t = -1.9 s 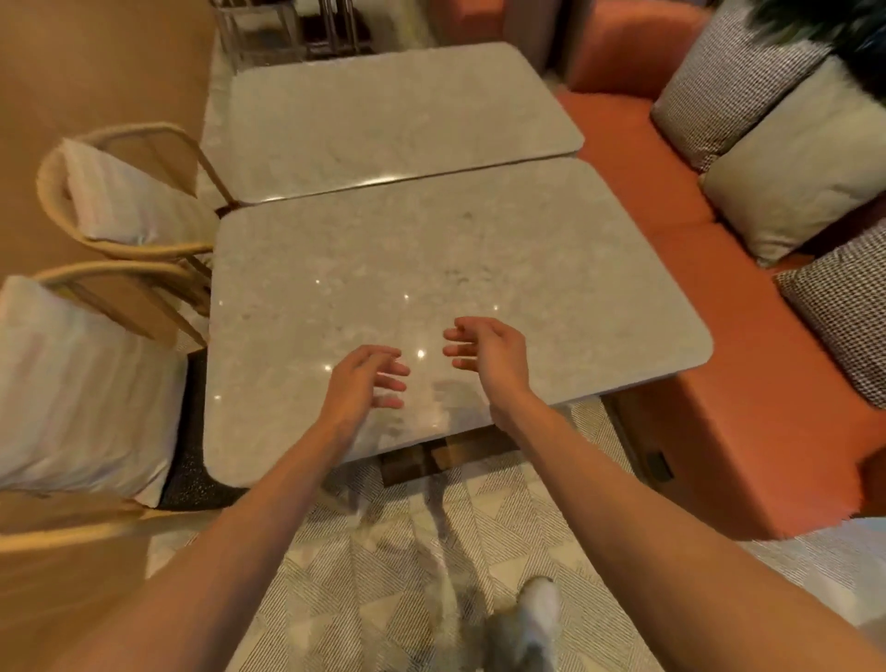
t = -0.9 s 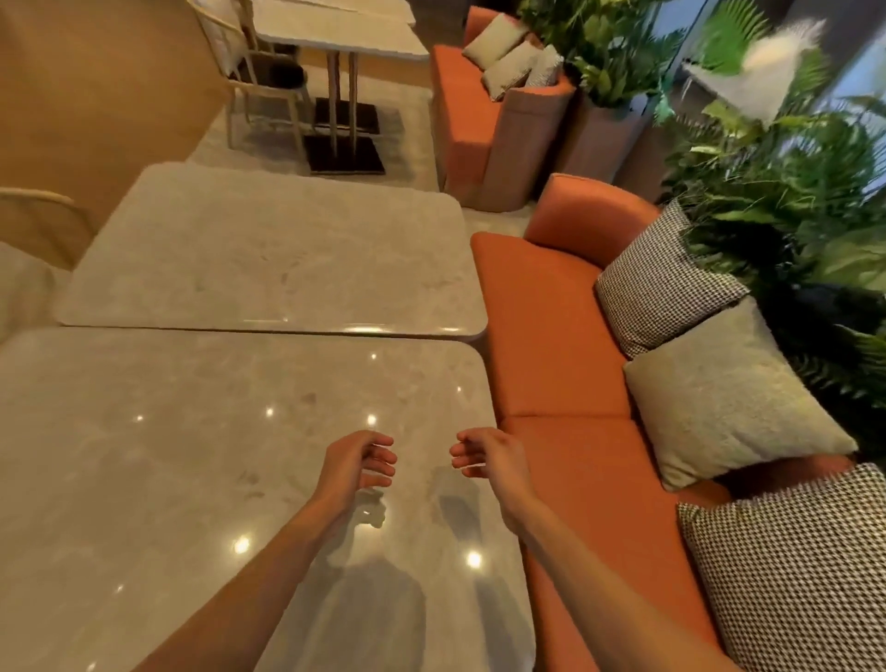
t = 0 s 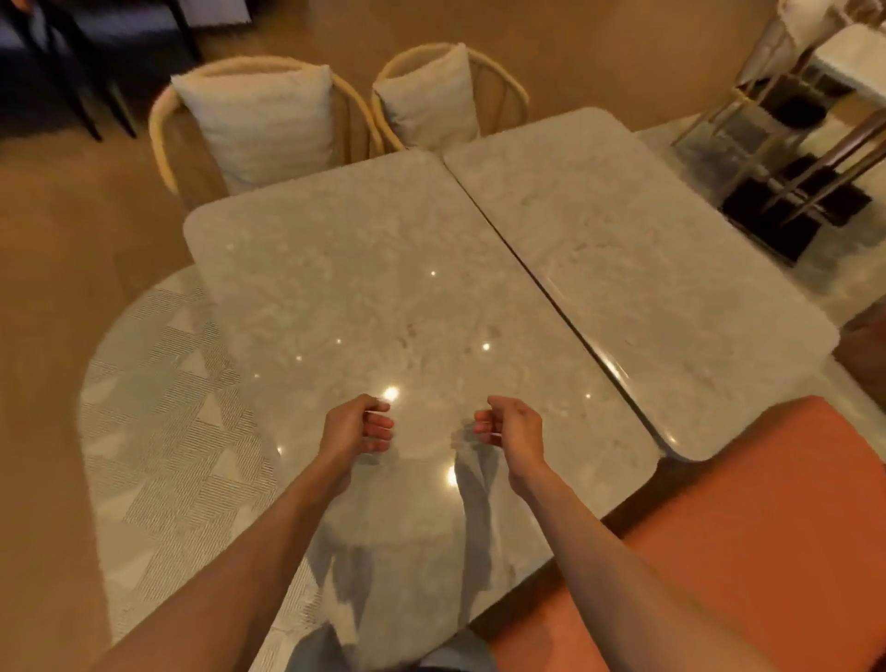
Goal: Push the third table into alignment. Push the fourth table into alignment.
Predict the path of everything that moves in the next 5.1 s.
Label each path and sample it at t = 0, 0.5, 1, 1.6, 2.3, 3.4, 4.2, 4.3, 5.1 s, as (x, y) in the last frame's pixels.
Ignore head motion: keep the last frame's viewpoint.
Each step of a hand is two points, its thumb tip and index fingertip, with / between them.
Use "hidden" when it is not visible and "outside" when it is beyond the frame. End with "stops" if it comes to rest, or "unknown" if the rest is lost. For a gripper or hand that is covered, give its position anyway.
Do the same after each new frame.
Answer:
grey marble-top table: (408, 339) (408, 339) (408, 339) (391, 334) (385, 332) (448, 304) stops
left hand: (380, 404)/(389, 412) (383, 474)/(395, 477) (427, 558)/(443, 553) (441, 598)/(453, 577) (458, 605)/(464, 578) (485, 558)/(509, 568) (315, 471)/(332, 470) (247, 462)/(268, 462) outside
right hand: (492, 404)/(483, 406) (504, 439)/(495, 443) (564, 477)/(558, 497) (589, 495)/(573, 500) (593, 502)/(575, 506) (599, 488)/(605, 507) (387, 439)/(380, 453) (339, 430)/(332, 442) (70, 244)/(45, 243)

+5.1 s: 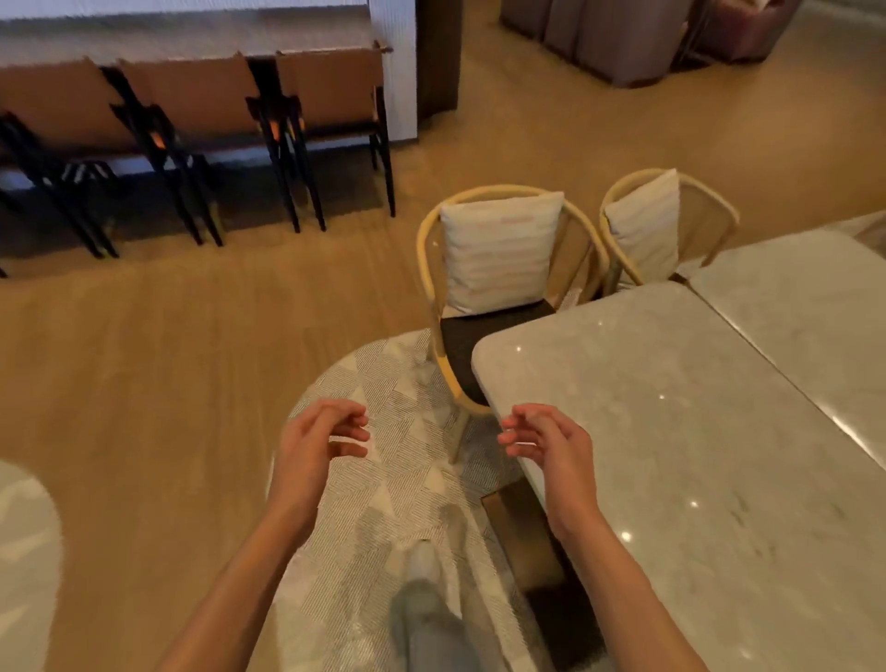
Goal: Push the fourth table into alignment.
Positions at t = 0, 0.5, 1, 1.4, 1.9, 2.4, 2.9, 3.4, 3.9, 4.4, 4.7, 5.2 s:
left hand: (347, 399)/(365, 406) (331, 122)/(343, 120) (402, 4)/(407, 5) outside/(485, 0) outside outside outside outside outside outside outside outside
right hand: (526, 407)/(507, 405) (454, 134)/(439, 133) (485, 25)/(476, 24) (535, 8)/(526, 6) outside outside outside outside outside outside outside outside

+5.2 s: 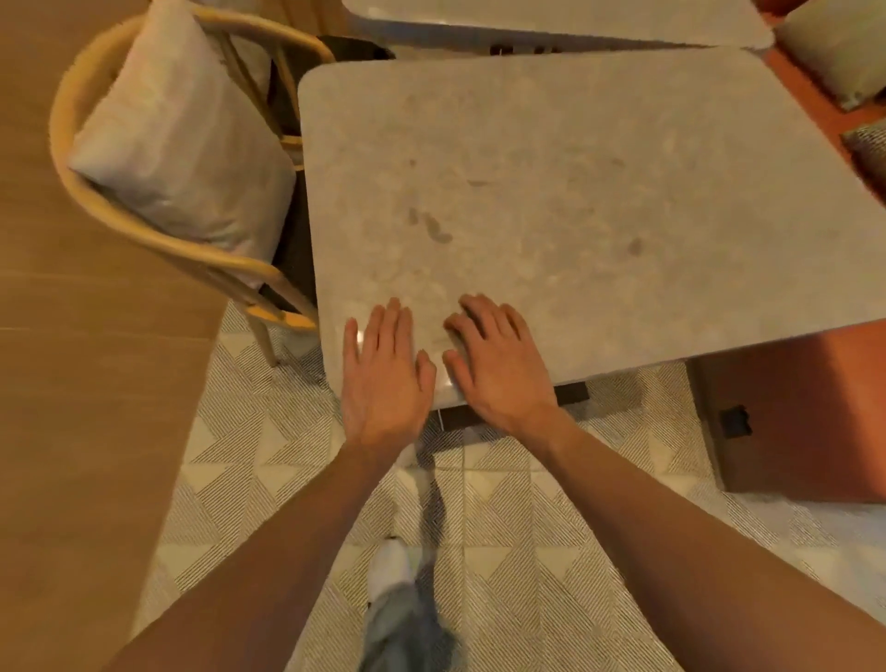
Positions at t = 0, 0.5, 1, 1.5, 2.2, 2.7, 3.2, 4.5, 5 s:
grey marble-top table: (581, 201) (575, 195) (550, 172) (552, 167) (569, 174) (569, 174) (566, 172) (539, 175) (534, 178)
left hand: (421, 349)/(402, 312) (411, 336)/(391, 299) (379, 282)/(368, 245) (373, 272)/(365, 237) (488, 309)/(476, 288) outside/(841, 245) (779, 260)/(735, 238) stops
right hand: (449, 348)/(452, 325) (442, 338)/(450, 313) (412, 288)/(424, 267) (405, 280)/(418, 257) (717, 350)/(727, 329) outside (858, 278)/(844, 255) (830, 269)/(828, 239) (839, 275)/(831, 227)

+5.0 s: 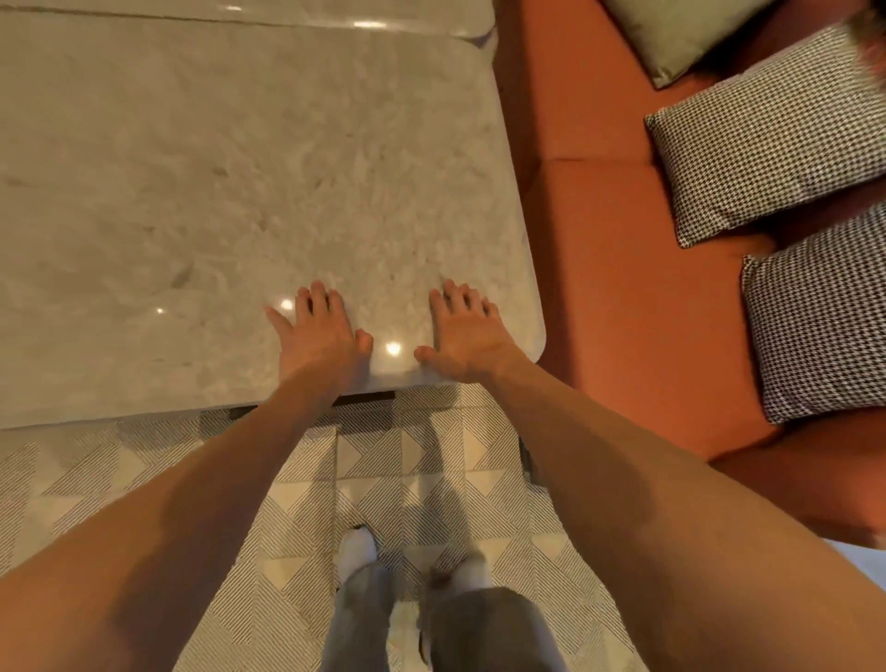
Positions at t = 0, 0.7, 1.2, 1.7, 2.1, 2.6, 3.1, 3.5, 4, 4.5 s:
grey marble-top table: (201, 208) (205, 250) (205, 250) (205, 250) (205, 250) (200, 258) (192, 265) (188, 266) (199, 268) (211, 271)
left hand: (359, 331)/(328, 302) (356, 143)/(368, 161) (271, 181)/(291, 186) (351, 240)/(356, 230) (471, 221)/(464, 216) (502, 236)/(510, 257) (510, 243)/(492, 245) (516, 244)/(498, 242) (520, 241)/(500, 245) (521, 242)/(506, 236)
right hand: (417, 347)/(435, 286) (402, 108)/(398, 147) (340, 103)/(343, 130) (352, 136)/(354, 153) (454, 130)/(465, 123) (486, 108)/(491, 113) (484, 99)/(472, 120) (491, 102)/(479, 118) (493, 104)/(485, 117) (497, 104)/(491, 111)

